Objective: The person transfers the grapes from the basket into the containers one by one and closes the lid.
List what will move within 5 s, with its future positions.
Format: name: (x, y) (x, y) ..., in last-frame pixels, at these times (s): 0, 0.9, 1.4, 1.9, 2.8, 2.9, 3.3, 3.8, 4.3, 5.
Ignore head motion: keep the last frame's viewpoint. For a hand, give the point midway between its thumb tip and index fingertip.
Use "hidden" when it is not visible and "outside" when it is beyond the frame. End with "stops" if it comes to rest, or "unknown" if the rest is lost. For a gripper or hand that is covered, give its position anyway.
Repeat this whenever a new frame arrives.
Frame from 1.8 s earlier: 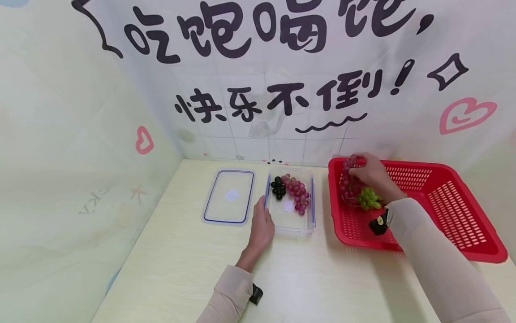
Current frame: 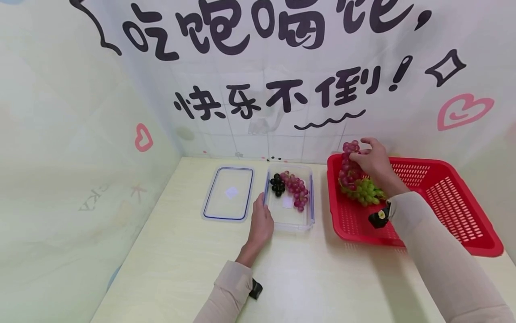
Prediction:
red grape bunch: (350, 166) (334, 163) (322, 166) (303, 177) (295, 196) (294, 198) (293, 203) (288, 206) (285, 209) (283, 211)
right hand: (347, 148) (331, 143) (317, 148) (299, 157) (286, 176) (286, 177) (282, 185) (279, 191) (275, 195) (273, 196)

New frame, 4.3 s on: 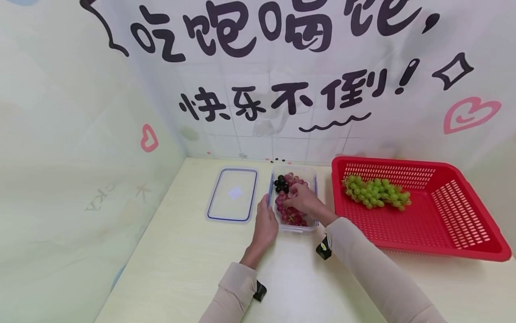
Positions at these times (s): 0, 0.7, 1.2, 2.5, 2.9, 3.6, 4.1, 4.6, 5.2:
right hand: (280, 197) (278, 198) (278, 197) (301, 175) (313, 170) (336, 168) (342, 174) (344, 179) (342, 185)

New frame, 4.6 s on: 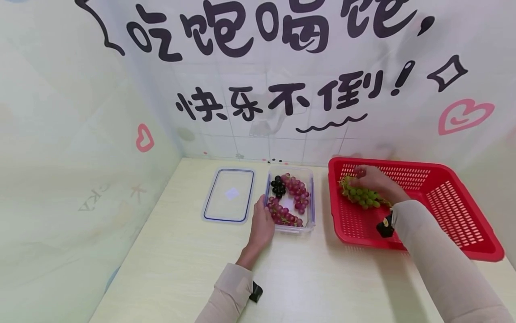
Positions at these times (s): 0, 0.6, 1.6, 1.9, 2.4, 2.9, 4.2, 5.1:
green grape bunch: (359, 193) (358, 193) (358, 197) (357, 199) (356, 199) (355, 191) (341, 173) (317, 177)
right hand: (341, 180) (339, 186) (340, 190) (340, 190) (343, 187) (343, 178) (330, 159) (308, 164)

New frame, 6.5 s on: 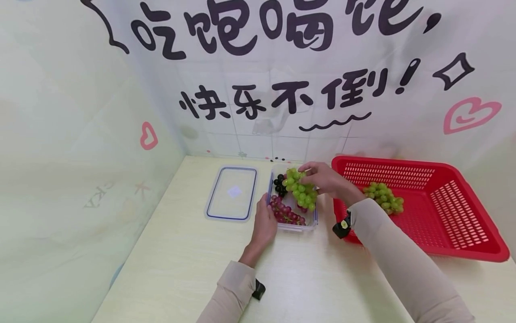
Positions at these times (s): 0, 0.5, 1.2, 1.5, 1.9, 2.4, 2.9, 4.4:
green grape bunch: (300, 188) (296, 194) (294, 198) stops
right hand: (291, 176) (287, 182) (285, 186) (284, 187) (283, 188) (282, 188) (283, 187) (313, 167)

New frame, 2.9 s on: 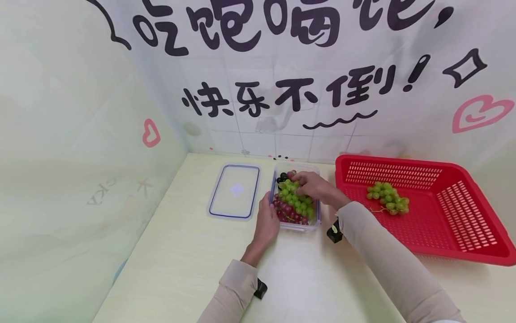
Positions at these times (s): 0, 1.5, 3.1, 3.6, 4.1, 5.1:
right hand: (286, 185) (316, 166) unknown

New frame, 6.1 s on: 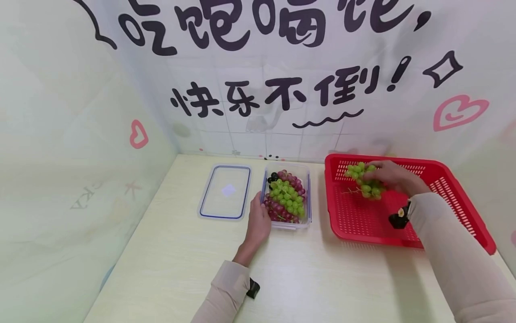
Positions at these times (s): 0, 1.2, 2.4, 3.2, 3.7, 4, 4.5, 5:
green grape bunch with long stem: (365, 179) (355, 168) (325, 163) (307, 168) (300, 172) (298, 174) (294, 176) (291, 178)
right hand: (352, 175) (342, 160) (314, 155) (296, 162) (291, 163) (287, 165) (284, 167) (281, 167)

